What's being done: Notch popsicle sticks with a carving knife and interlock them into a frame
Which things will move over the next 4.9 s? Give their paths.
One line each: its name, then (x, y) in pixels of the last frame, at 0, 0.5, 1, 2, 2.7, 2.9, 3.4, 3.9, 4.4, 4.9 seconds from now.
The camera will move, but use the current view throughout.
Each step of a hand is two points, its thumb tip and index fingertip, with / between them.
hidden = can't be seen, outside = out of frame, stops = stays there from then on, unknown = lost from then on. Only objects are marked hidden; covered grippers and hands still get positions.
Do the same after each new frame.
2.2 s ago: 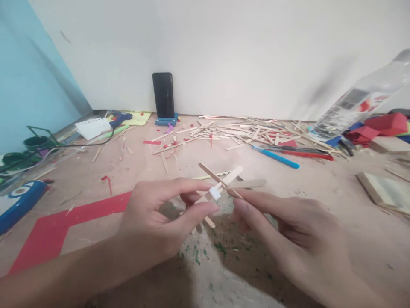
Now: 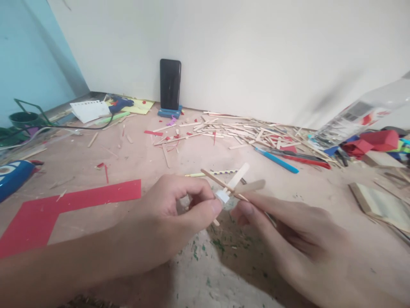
interlocked popsicle stick cross with a small white piece: (229, 189) (230, 192) (227, 191) (243, 146) (239, 135) stops
interlocked three-stick popsicle cross: (202, 206) (202, 206) (202, 206) (202, 206) (215, 186) (223, 194) (230, 204) (229, 207) (232, 213) (228, 211)
left hand: (259, 201)/(248, 225) (258, 208)/(246, 233) (259, 211)/(243, 234) (248, 174)/(251, 182) (250, 189)/(254, 197) (258, 202)/(263, 203) (262, 211)/(263, 216) (257, 214)/(262, 220) (260, 218)/(268, 225) (256, 211)/(261, 215)
right hand: (280, 207)/(264, 209) (278, 210)/(285, 234) (275, 213)/(271, 217) (290, 153)/(285, 166) (273, 203)/(259, 189) (269, 213)/(255, 206) (264, 219)/(267, 249) (269, 228)/(268, 255) (269, 225)/(267, 250) (277, 224)/(270, 200)

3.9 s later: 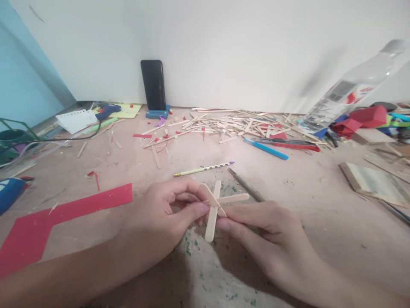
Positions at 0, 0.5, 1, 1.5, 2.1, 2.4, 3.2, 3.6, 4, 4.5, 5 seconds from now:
interlocked three-stick popsicle cross: (215, 204) (218, 209) (212, 208) (222, 209) (220, 213) (221, 215) (226, 211) (215, 208) (221, 216) (227, 217) (230, 212)
left hand: (244, 208)/(249, 212) (247, 211)/(254, 217) (241, 205)/(246, 208) (268, 272)/(255, 203) (265, 271)/(268, 202) (269, 275)/(268, 206) (263, 264)/(265, 204) (242, 216)/(252, 218) (243, 226)/(256, 229) (247, 231)/(261, 232) (250, 227)/(257, 233)
right hand: (254, 220)/(255, 246) (254, 217)/(255, 241) (263, 215)/(253, 193) (267, 213)/(254, 214) (262, 218)/(250, 218) (264, 217)/(252, 222) (268, 214)/(261, 223) (266, 211)/(262, 194) (241, 245)/(240, 262) (256, 225)/(253, 266) (263, 220)/(260, 261)

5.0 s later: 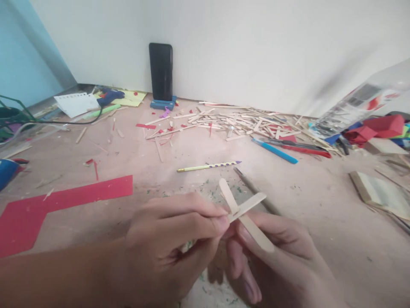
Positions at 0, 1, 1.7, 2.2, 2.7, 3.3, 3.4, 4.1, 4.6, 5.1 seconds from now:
interlocked three-stick popsicle cross: (237, 213) (229, 199) (228, 210) (229, 207) (234, 197) (228, 196) (227, 197) (234, 199) (232, 205) (225, 196)
left hand: (259, 231)/(268, 239) (260, 222)/(256, 226) (258, 213)/(266, 216) (255, 215)/(271, 212) (248, 205)/(251, 191) (249, 224)/(242, 238) (248, 222)/(235, 242) (252, 223)/(237, 245) (261, 236)/(252, 253) (247, 222)/(244, 225)
right hand: (271, 224)/(267, 268) (268, 215)/(276, 255) (258, 224)/(296, 286) (268, 216)/(266, 245) (268, 207)/(268, 237) (263, 207)/(269, 244) (265, 205)/(268, 240) (269, 203)/(283, 261) (271, 212)/(279, 263) (262, 211)/(279, 257)

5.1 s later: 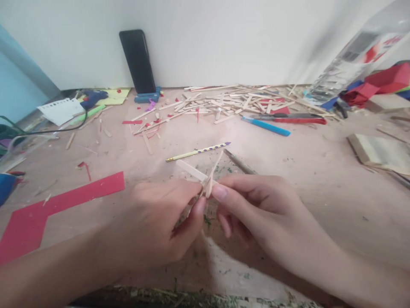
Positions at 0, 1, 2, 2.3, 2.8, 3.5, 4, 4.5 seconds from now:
interlocked three-stick popsicle cross: (209, 181) (209, 182) (205, 187) (205, 190) (205, 193) (205, 198) (208, 194) (207, 199)
left hand: (235, 204)/(234, 207) (225, 204)/(239, 201) (240, 194)/(247, 178) (245, 199)/(247, 187) (245, 197)/(254, 185) (248, 197)/(263, 194) (247, 193)/(252, 195) (245, 197)/(246, 204)
right hand: (243, 190)/(261, 230) (246, 194)/(275, 227) (244, 191)/(249, 211) (244, 195)/(239, 210) (249, 197)/(249, 215) (248, 204)/(256, 224) (249, 199)/(246, 220) (245, 202)/(244, 220)

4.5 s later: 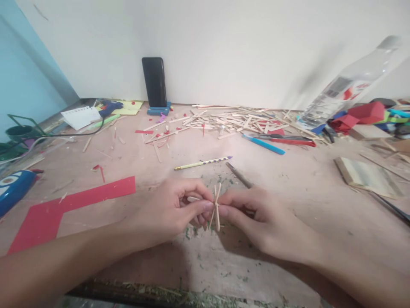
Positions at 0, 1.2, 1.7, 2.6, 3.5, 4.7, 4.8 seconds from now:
interlocked three-stick popsicle cross: (216, 204) (213, 181) (213, 177) (211, 167) (215, 170) (208, 181) (208, 181)
left hand: (250, 204)/(250, 210) (240, 177)/(238, 184) (239, 175)/(236, 179) (226, 161)/(228, 162) (236, 171)/(234, 163) (251, 211)/(250, 174) (251, 211)/(247, 178)
right hand: (250, 208)/(248, 225) (261, 182)/(259, 198) (261, 180)/(257, 187) (277, 163)/(272, 163) (272, 163)/(273, 176) (258, 182)/(269, 205) (256, 183)/(268, 205)

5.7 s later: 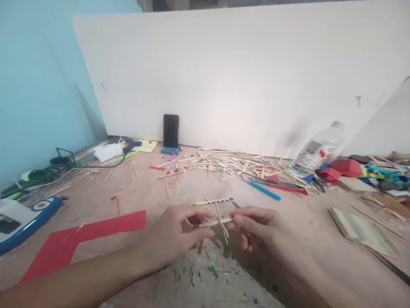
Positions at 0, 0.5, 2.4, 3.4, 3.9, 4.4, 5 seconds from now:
interlocked three-stick popsicle cross: (220, 222) (160, 155) hidden (211, 144) stops
left hand: (249, 231)/(251, 222) (209, 164)/(208, 163) unknown
right hand: (266, 213)/(264, 220) (266, 211)/(261, 221) (257, 244)/(261, 264) (256, 252)/(246, 258) (256, 251)/(248, 260) (256, 250)/(250, 264) (255, 253)/(246, 260)

